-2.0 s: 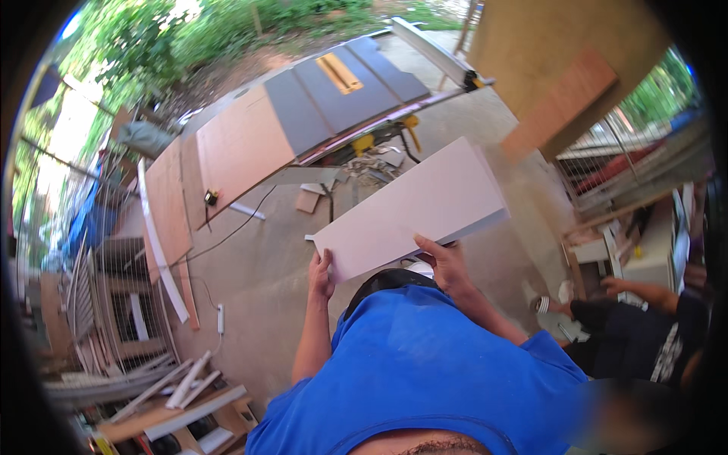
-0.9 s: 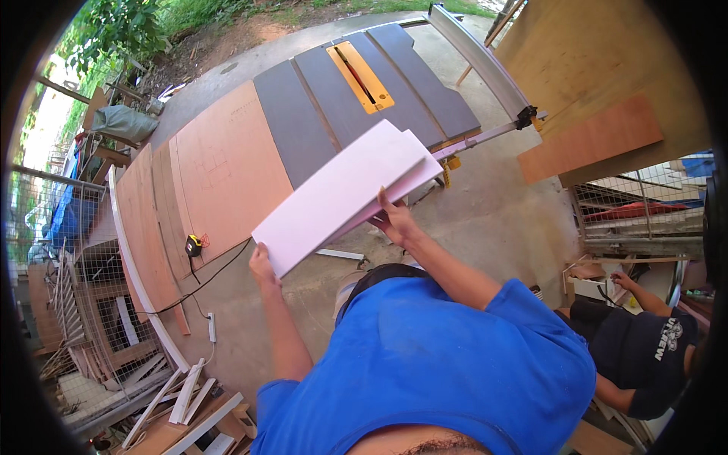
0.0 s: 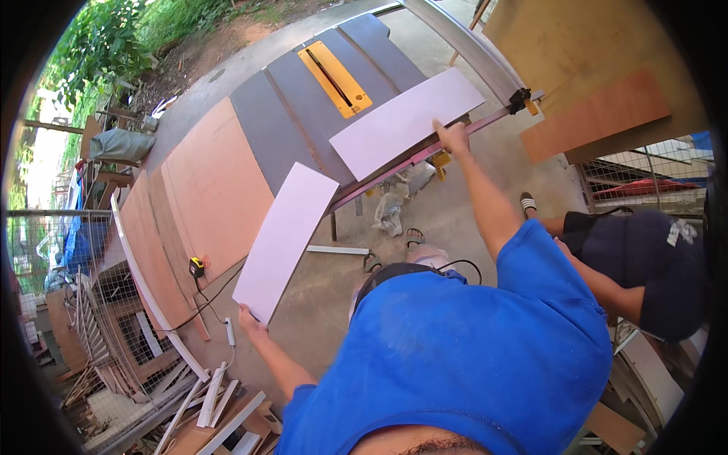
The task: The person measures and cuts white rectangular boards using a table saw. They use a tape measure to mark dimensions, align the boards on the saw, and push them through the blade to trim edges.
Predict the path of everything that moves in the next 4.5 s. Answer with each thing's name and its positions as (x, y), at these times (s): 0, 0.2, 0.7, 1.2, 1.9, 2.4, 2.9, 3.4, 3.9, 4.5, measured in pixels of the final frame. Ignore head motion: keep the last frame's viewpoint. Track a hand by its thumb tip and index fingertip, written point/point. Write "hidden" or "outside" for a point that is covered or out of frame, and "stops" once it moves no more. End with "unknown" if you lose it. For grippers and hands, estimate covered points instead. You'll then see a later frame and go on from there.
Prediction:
white rectangular board: (407, 122) (411, 118) (423, 100) (422, 99) (421, 99) (420, 99) (418, 97) (420, 100) (430, 93) (431, 91)
white rectangular board: (284, 240) (289, 245) (378, 227) (434, 169) (444, 151) (450, 139) (450, 130) (449, 133) (461, 130) (460, 131)
left hand: (237, 301)/(243, 295) (250, 307)/(256, 302) (303, 282)/(309, 275) (359, 203)/(367, 200) (362, 177)/(360, 180) (376, 165)/(363, 163) (424, 194)/(380, 157) (423, 188)/(381, 153) (423, 191)/(382, 150) (411, 178)/(362, 156)
right hand: (436, 118)/(456, 127) (407, 152)/(406, 116) (419, 128)/(411, 98) (421, 112)/(418, 93) unknown

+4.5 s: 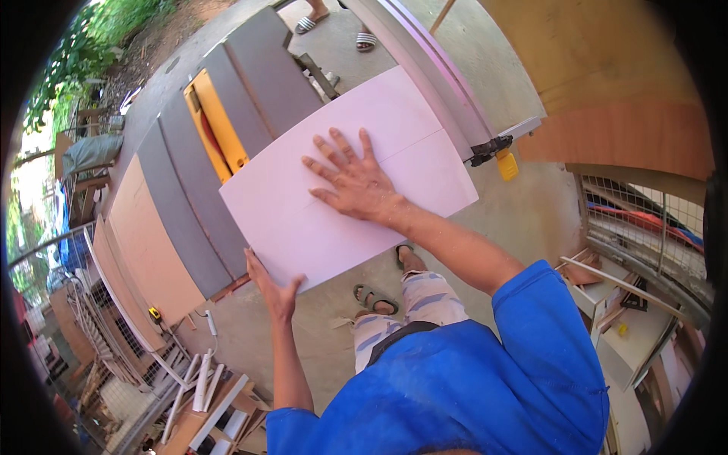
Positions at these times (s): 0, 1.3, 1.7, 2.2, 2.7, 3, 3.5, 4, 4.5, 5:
white rectangular board: (328, 151) (285, 193) (286, 199) (290, 191) (289, 188) (292, 177) (263, 165) (257, 147) (257, 128) (261, 109)
white rectangular board: (366, 216) (358, 206) (282, 318) (179, 264) (168, 252) stops
left hand: (307, 272)/(250, 251) (285, 265)/(291, 260) (255, 380)/(258, 371) (214, 311)/(220, 304) (311, 173)/(287, 153) (313, 159)/(292, 137) (303, 140)/(284, 121) (294, 129)/(276, 110) (287, 119)/(269, 100) (277, 108)/(262, 90)
right hand: (315, 193)/(307, 158) (323, 176)/(313, 147) (331, 187)/(316, 143) (337, 191)/(309, 142) (335, 194)/(306, 145) (335, 185)/(308, 140) unknown

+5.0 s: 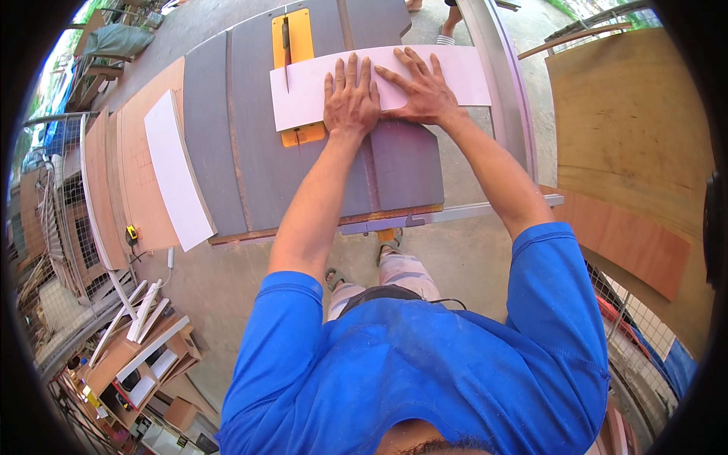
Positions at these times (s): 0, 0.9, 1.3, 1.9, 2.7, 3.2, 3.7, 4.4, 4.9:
white rectangular board: (381, 83) (377, 61) (378, 45) (371, 13) outside (140, 114) stops
white rectangular board: (176, 172) (176, 172) (176, 172) (176, 172) (176, 172) (178, 169) (255, 263) (373, 199) (398, 193)
left hand: (373, 83)/(366, 58) (367, 60)/(361, 37) (362, 39)/(355, 18) (355, 5)/outside (264, 186)/(259, 182) (213, 200)/(175, 210) (265, 320)/(229, 293) (325, 241)/(321, 198) (399, 222)/(392, 183)

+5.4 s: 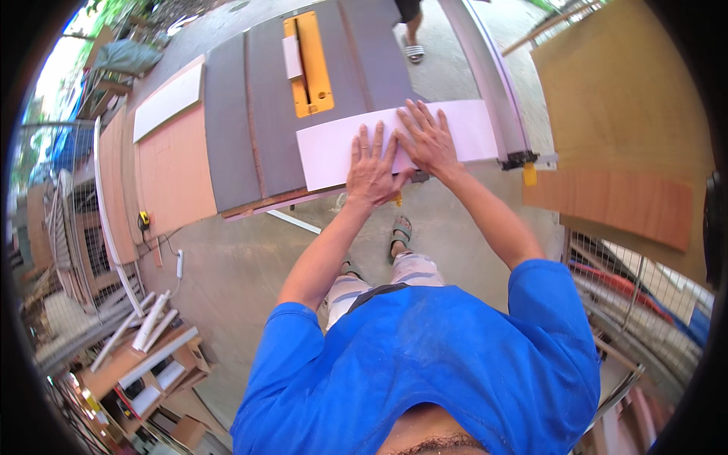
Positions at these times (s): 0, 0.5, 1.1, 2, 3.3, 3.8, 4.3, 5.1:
white rectangular board: (396, 141) (383, 113) (376, 86) (376, 64) (374, 23) (361, 1) (359, 3) (339, 0)
left hand: (412, 169)/(395, 132) (413, 143)/(389, 104) unknown
right hand: (402, 136)/(405, 110) (401, 111)/(400, 87) (396, 85)/(393, 64) (388, 65)/(385, 45) (372, 32)/(374, 11) (365, 2)/outside outside (421, 118)/(433, 104)

